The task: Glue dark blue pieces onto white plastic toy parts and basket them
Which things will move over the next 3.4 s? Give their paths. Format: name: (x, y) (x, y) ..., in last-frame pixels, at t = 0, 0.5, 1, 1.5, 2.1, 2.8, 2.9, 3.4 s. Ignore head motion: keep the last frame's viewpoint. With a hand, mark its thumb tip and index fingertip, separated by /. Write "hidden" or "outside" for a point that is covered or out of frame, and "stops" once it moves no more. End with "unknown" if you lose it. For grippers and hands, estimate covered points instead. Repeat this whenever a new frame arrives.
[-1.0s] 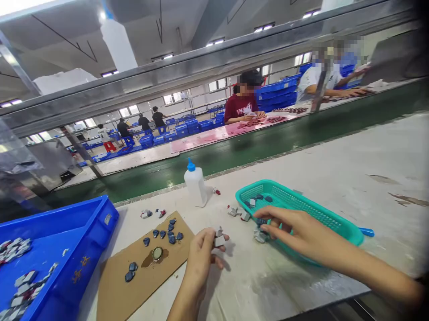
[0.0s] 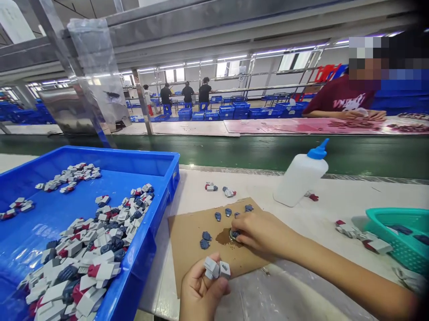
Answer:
white plastic toy part: (217, 268) (218, 272) (221, 277) (218, 277) (205, 266) (222, 281) (223, 283) (221, 279)
dark blue plastic piece: (235, 235) (236, 258) (235, 271) (228, 268) (209, 255) (224, 269) stops
left hand: (227, 275)/(217, 257) (231, 278)/(220, 261) (237, 282)/(226, 265) (232, 283)/(225, 270) (205, 264)/(206, 251) (217, 279)/(220, 266) (218, 282)/(221, 268) (215, 275)/(219, 270)
right hand: (240, 233)/(241, 235) (237, 261)/(234, 256) (241, 274)/(239, 277) (238, 298)/(222, 266) (204, 292)/(207, 254) outside/(209, 257) outside/(209, 259) (211, 319)/(216, 267)

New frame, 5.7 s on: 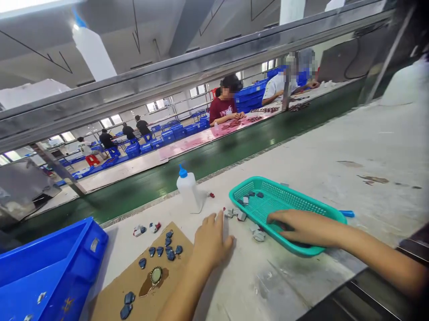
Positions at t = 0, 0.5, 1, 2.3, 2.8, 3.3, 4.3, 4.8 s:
white and red plastic toy part: (229, 213) (236, 239) (245, 277) (172, 286) (138, 305) (137, 310) stops
dark blue plastic piece: hidden hidden hidden (246, 209) (202, 231) (159, 276) (147, 264) (145, 260)
left hand: (233, 235)/(224, 210) (217, 218)/(224, 220) (253, 288)/(245, 264) (157, 289)/(153, 270) (119, 314)/(124, 292) (119, 320)/(123, 301) outside/(123, 301) (112, 320)/(121, 301)
right hand: (285, 231)/(274, 228) (286, 230)/(281, 232) (262, 226)/(261, 229) (242, 211)/(241, 207) (197, 229)/(202, 227) (156, 278)/(156, 276) (147, 263)/(140, 262) (147, 262)/(141, 255)

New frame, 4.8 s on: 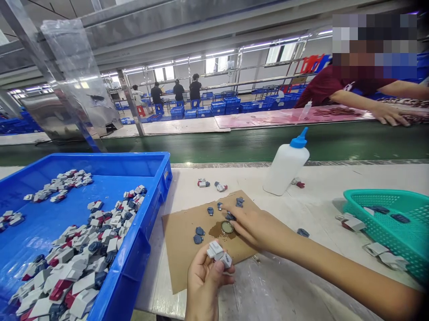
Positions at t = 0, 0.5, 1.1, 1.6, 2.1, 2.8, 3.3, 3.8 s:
dark blue plastic piece: (229, 217) (224, 227) (227, 224) (233, 249) (236, 254) (222, 250) stops
left hand: (224, 255)/(216, 240) (223, 255)/(217, 242) (225, 256)/(214, 243) (229, 256)/(219, 246) (232, 262)/(220, 249) (222, 260)/(215, 259) (218, 255)/(218, 255) (210, 249)/(221, 246)
right hand: (234, 220)/(223, 210) (233, 227)/(227, 225) (228, 223)/(230, 224) (235, 252)/(238, 253) (241, 258)/(243, 260) (218, 290)/(210, 237) (216, 287)/(220, 251) (216, 287)/(209, 247)

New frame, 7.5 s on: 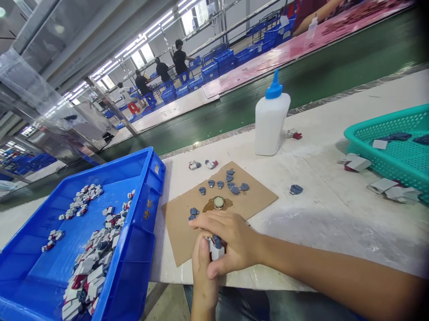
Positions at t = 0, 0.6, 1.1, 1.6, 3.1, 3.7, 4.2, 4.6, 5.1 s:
dark blue plastic piece: (217, 241) (214, 240) (213, 243) (214, 244) hidden hidden (217, 191) (217, 196) (215, 199)
right hand: (207, 279)/(192, 223) (207, 287)/(198, 225) (205, 283)/(214, 243) (206, 278)/(214, 244) (202, 230)/(220, 240) (215, 177)/(212, 186) (214, 194)/(211, 191) (217, 199)/(218, 198) (218, 199)/(209, 200)

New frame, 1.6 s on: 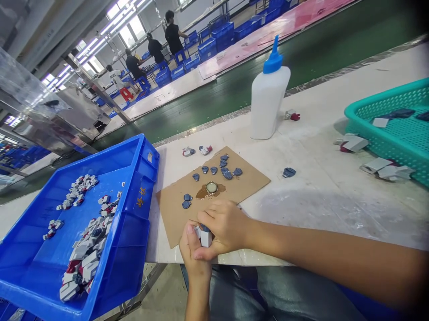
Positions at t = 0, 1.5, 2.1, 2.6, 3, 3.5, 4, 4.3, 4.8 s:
white and red plastic toy part: (204, 236) hidden (205, 232) (206, 231) (208, 231) (208, 230) (210, 231) (209, 231) (197, 221)
dark blue plastic piece: (204, 227) hidden hidden (210, 177) (209, 182) (208, 185) (207, 187) (205, 184) (208, 186)
left hand: (188, 223)/(203, 236) (191, 221)/(203, 227) (188, 222)/(200, 227) (190, 221)/(203, 228) (193, 220)/(204, 229) (196, 220)/(206, 231) (197, 220)/(207, 231) (197, 220)/(207, 230) (199, 214)/(198, 216)
right hand: (195, 259)/(205, 227) (193, 215)/(211, 223) (206, 162)/(205, 172) (206, 179)/(204, 177) (210, 185)/(211, 183) (210, 184)/(201, 186) (207, 187)/(211, 189) (204, 184)/(211, 186) (209, 184)/(213, 186)

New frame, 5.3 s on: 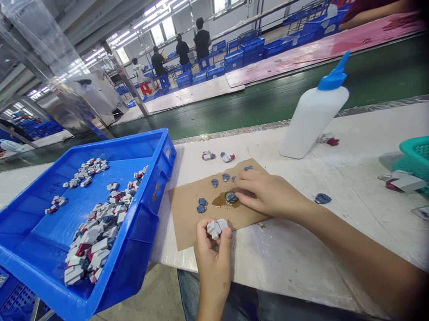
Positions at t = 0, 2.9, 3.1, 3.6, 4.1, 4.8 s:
white and red plastic toy part: (217, 228) (231, 235) stops
dark blue plastic piece: hidden (299, 193) (272, 194) (231, 195) (230, 198) (227, 198)
left hand: (224, 226)/(216, 223) (239, 233)/(232, 232) (239, 233)/(233, 232) (237, 231)/(233, 231) (237, 231)/(233, 231) (239, 231)/(235, 228)
right hand: (238, 192)/(232, 192) (297, 193)/(290, 196) (259, 195)/(264, 201) (228, 201)/(232, 197) (237, 197)/(230, 198) (233, 201)/(229, 202)

